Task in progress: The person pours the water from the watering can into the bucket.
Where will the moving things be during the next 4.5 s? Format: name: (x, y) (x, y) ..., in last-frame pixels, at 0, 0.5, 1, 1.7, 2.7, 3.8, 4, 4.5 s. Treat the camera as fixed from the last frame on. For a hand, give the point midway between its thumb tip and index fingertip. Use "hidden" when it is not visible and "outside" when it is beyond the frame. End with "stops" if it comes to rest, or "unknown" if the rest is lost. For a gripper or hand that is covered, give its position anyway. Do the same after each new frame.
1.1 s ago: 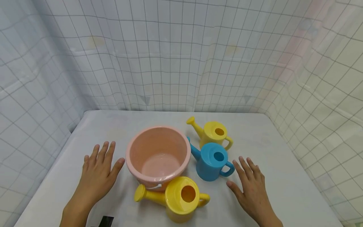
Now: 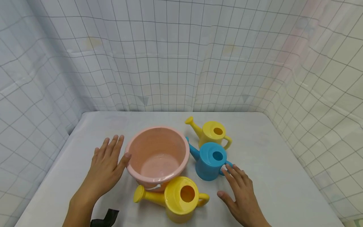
right hand: (213, 180) (207, 186) (202, 191) (192, 198) stops

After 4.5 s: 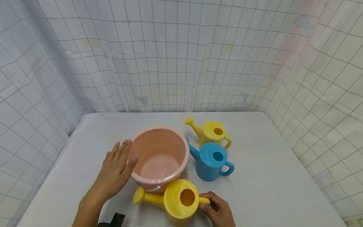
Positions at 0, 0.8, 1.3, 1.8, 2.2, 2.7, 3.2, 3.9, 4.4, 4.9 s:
large yellow watering can: (180, 203) (184, 204) (186, 205) (191, 205) (195, 205) (198, 204) (208, 199) (217, 189) (221, 176) (220, 169)
right hand: (192, 198) (196, 198) (198, 199) (204, 199) (208, 199) (211, 197) (221, 193) (233, 183) (237, 172) (236, 165)

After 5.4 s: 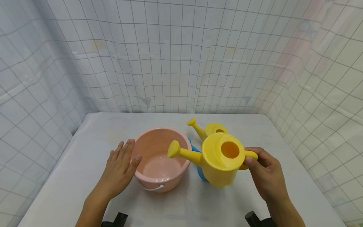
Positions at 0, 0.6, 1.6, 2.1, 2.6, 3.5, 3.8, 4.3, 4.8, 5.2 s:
large yellow watering can: (222, 158) (222, 147) (220, 137) (218, 134) (217, 133) (216, 130) (215, 129) (213, 128) (213, 127) (210, 128)
right hand: (237, 155) (239, 142) (235, 131) (233, 126) (231, 123) (227, 119) (225, 118) (222, 116) (219, 115) (215, 114)

